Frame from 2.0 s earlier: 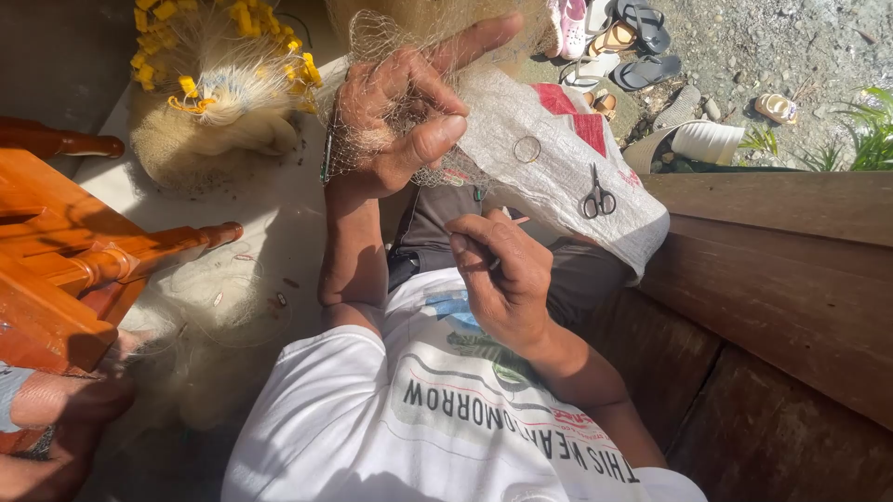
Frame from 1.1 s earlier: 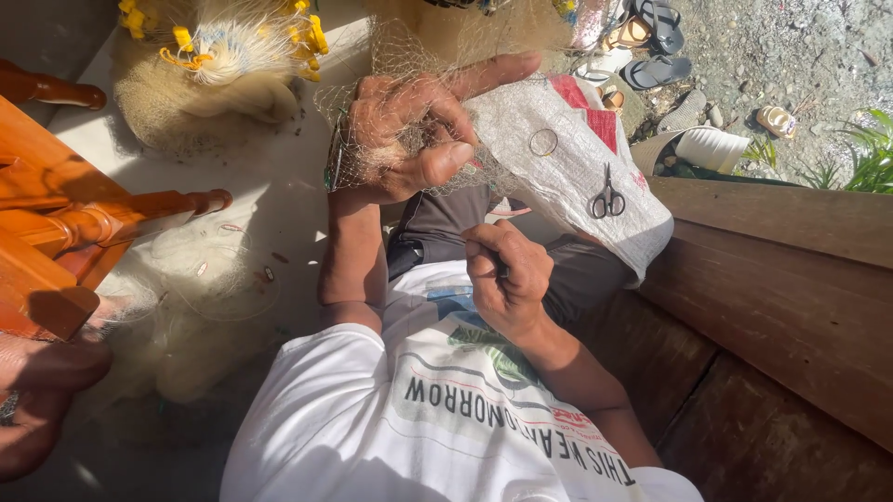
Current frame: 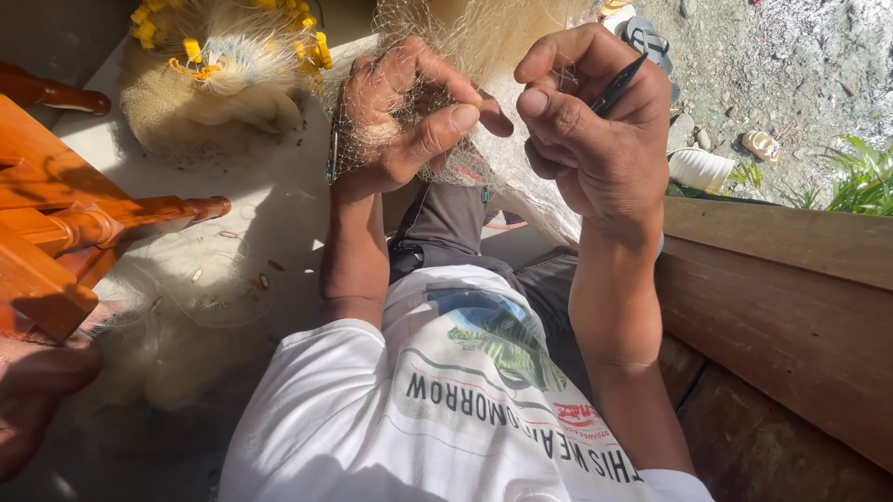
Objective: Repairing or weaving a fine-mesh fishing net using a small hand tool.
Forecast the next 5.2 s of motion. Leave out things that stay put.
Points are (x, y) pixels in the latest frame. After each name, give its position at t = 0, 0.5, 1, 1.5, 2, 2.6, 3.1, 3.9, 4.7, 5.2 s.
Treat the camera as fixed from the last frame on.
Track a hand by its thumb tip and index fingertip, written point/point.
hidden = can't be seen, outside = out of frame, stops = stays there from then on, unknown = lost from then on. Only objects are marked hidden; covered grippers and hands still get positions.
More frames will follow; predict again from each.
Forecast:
fine-mesh fishing net: (399, 112) (403, 121) (407, 129) (404, 128) (399, 125) (399, 131) (396, 134) (373, 122) (391, 101) (418, 117)
black netting needle: (614, 88) (582, 93) (598, 100) (582, 99) (579, 98) (578, 99) (573, 96) (611, 98) (659, 54) (683, 55)
left hand: (463, 119)/(467, 104) (464, 131)/(471, 119) (480, 144)/(480, 126) (474, 138)/(482, 129) (470, 141)/(480, 128) (472, 144)/(479, 131) (472, 144)/(468, 126) (446, 108)/(453, 86) (436, 107)/(407, 46) (448, 73)/(458, 44)
right hand: (530, 101)/(536, 72) (529, 125)/(509, 123) (532, 126)/(514, 112) (523, 131)/(514, 132) (519, 135)/(513, 136) (520, 136)/(506, 129) (518, 117)/(502, 116) (551, 85)/(535, 61) (604, 48)/(598, 40) (634, 46)/(636, 55)

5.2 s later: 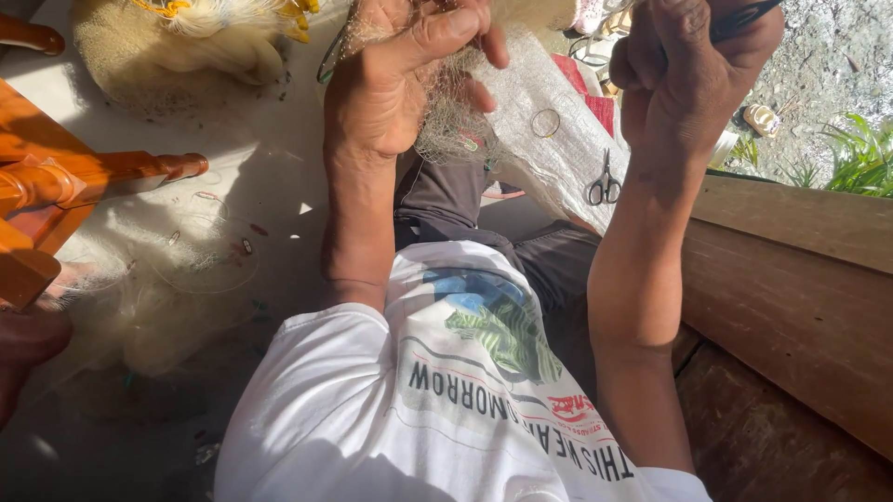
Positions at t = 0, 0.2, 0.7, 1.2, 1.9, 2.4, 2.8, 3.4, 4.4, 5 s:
fine-mesh fishing net: (426, 77) (430, 78) (359, 55) (360, 78) (352, 76) (360, 52) (365, 56) (378, 46) (409, 64) (387, 62)
black netting needle: (739, 18) (744, 41) (714, 220) (628, 140) (510, 65) (729, 224) (653, 210) (601, 189) (558, 261) (584, 243)
left hand: (465, 25)/outside (467, 32)/(482, 2) (418, 34)/(416, 11) (448, 65)/(446, 49) (431, 56)/(436, 45) (435, 30)/(433, 16) (445, 48)/(449, 29) (452, 27)/(457, 7) (504, 23)/(499, 30) (480, 18)/(491, 20)
right hand: (683, 4)/(682, 16) (697, 15)/outside (639, 192)/(629, 154) (626, 171)/(624, 100) (515, 74)/(505, 47) (715, 226)/(696, 189) (684, 205)/(621, 160) (577, 191)/(562, 154) (526, 243)/(512, 226) (551, 212)/(540, 205)

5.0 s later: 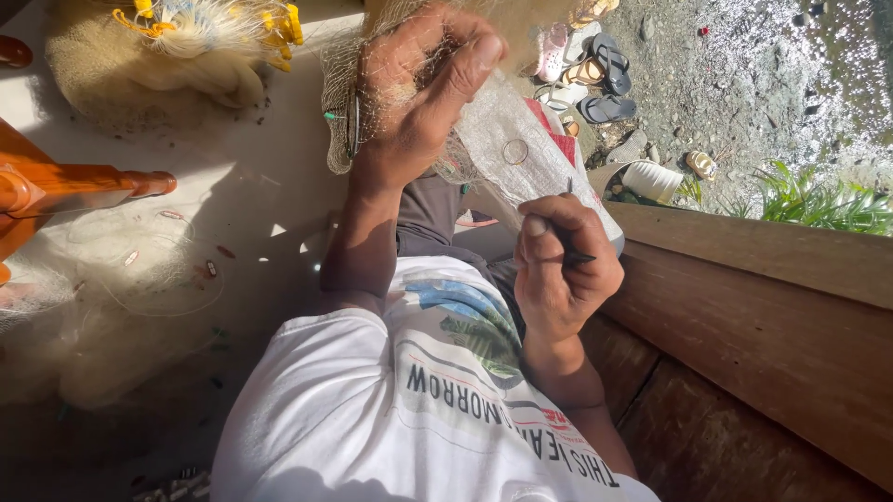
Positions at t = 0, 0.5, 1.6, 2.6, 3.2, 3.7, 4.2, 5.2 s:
fine-mesh fishing net: (405, 81) (380, 92) (365, 102) (406, 97) (402, 82) (392, 83) (405, 101) (392, 78)
black netting needle: (568, 252) (624, 163) (508, 113) (545, 71) (621, 34) (639, 70) (650, 90) (593, 185)
left hand: (491, 51)/(498, 53) (424, 42)/(446, 18) (438, 93)/(384, 72) (497, 95)/(430, 75) (390, 20)/(360, 36) (395, 38)/(344, 49) (446, 77)/(461, 42) (475, 83)/(414, 77)
right hand: (539, 224)/(529, 218) (614, 178)/(606, 123) (492, 110)/(496, 87) (533, 100)/(542, 48) (760, 17)/outside outside (616, 119)/(637, 94) (573, 208)/(574, 190)

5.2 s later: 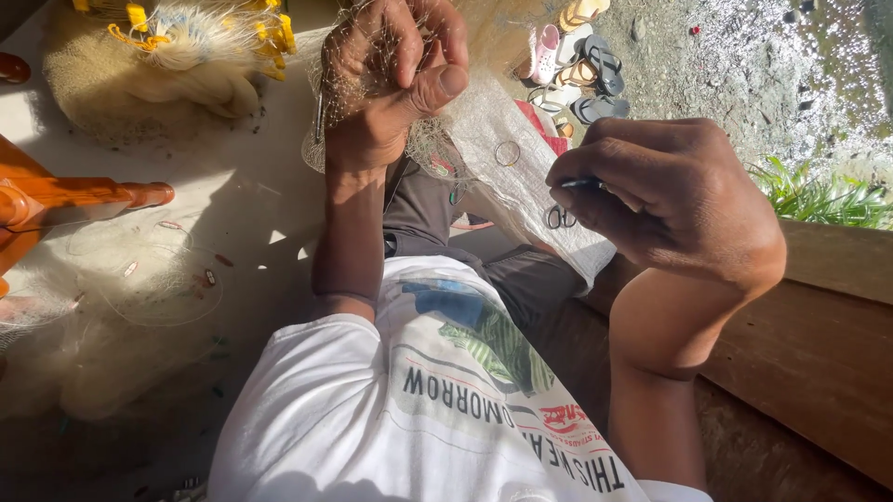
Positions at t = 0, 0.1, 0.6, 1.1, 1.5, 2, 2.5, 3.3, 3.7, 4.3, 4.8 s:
fine-mesh fishing net: (385, 81) (388, 81) (394, 73) (412, 86) (411, 96) (422, 89) (406, 84) (384, 84) (380, 82) (370, 84) (363, 85)
black netting needle: (583, 183) (577, 202) (535, 54) (563, 9) (495, 42) (497, 51) (572, 39) (803, 69) (610, 95) (687, 52) (736, 30)
left hand: (466, 85)/(407, 80) (466, 92)/(411, 84) (473, 89)/(474, 92) (431, 17)/(459, 72) (435, 32)/(473, 52) (455, 35)/(473, 29) (466, 54)/(453, 52) (428, 75)/(409, 56) (438, 77)/(414, 63) (441, 72)/(412, 64) (444, 72)/(422, 70)
right hand: (564, 205)/(565, 188) (560, 222)/(555, 208) (494, 86)/(473, 72) (584, 29)/(548, 9) (502, 43)/(497, 32) (493, 57)/(511, 48) (573, 55)/(577, 19) (790, 94)/(778, 56) (557, 95)/(555, 91) (646, 67)/(639, 50) (685, 35)/(670, 34)

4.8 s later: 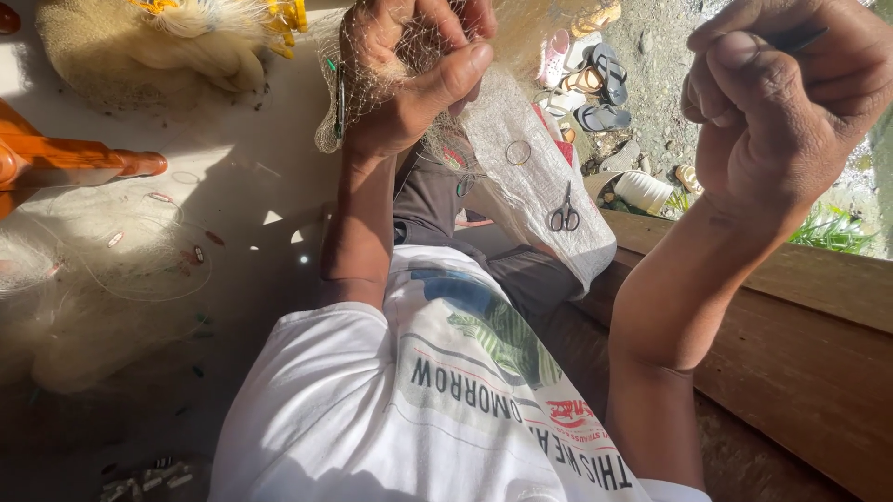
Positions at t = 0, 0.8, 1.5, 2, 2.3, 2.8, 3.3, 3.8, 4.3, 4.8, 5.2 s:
fine-mesh fishing net: (399, 63) (411, 76) (424, 88) (427, 95) (431, 98) (426, 99) (425, 85) (445, 76) (453, 90) (449, 91) (437, 84)
black netting needle: (793, 39) (814, 32) (804, 55) (751, 149) (746, 141) (800, 66) (781, 90) (699, 109) (578, 97) (570, 106) (570, 118)
left hand: (484, 57)/(463, 53) (493, 73)/(468, 73) (510, 87)/(490, 88) (509, 104)/(493, 98) (512, 115)/(495, 110) (503, 112)/(482, 107) (506, 86)/(500, 44) (488, 44)/(497, 20) (475, 57)/(491, 40) (418, 62)/(424, 42) (493, 81)/(442, 70)
right hand: (738, 39)/(722, 37) (754, 41)/(745, 42) (753, 51)/(745, 70) (716, 138)/(707, 151) (714, 136)/(707, 153) (759, 64)/(743, 89) (734, 91)/(716, 115) (660, 108)/(648, 108) (529, 65)/(534, 73) (522, 89)/(527, 92) (530, 101)/(531, 100)

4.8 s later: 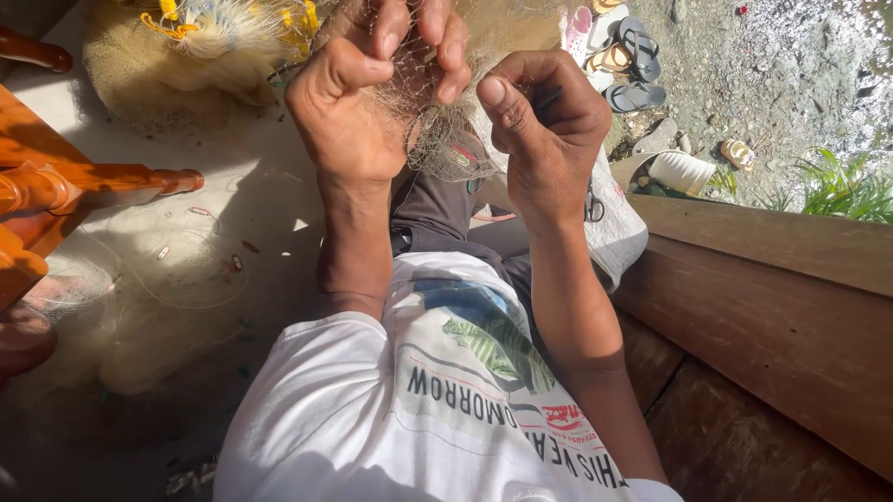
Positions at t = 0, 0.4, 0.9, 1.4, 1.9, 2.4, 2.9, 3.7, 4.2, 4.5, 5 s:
fine-mesh fishing net: (416, 98) (402, 92) (398, 95) (398, 90) (407, 94) (456, 69) (424, 68) (426, 63) stops
black netting needle: (546, 100) (549, 113) (643, 186) (734, 67) (755, 87) (493, 186) (490, 190) (528, 95) (525, 90) (532, 93) (533, 84)
left hand: (382, 72)/(384, 53) (458, 84)/(405, 78) (472, 108)/(421, 101) (498, 88)/(443, 102) (492, 105)/(447, 90) (507, 96)/(513, 51) (500, 62)/(487, 25) (500, 38)/(490, 11) (500, 39)/(494, 14) (498, 36)/(497, 15) (501, 32)/(499, 10)
right hand: (493, 88)/(501, 90) (504, 100)/(508, 97) (605, 186)/(588, 185) (672, 72)/(645, 83) (704, 87)/(677, 93) (472, 142)/(476, 101) (461, 152)/(474, 111) (533, 113)/(531, 66) (522, 103)/(529, 68) (540, 103)/(540, 68) (549, 89)/(600, 47)

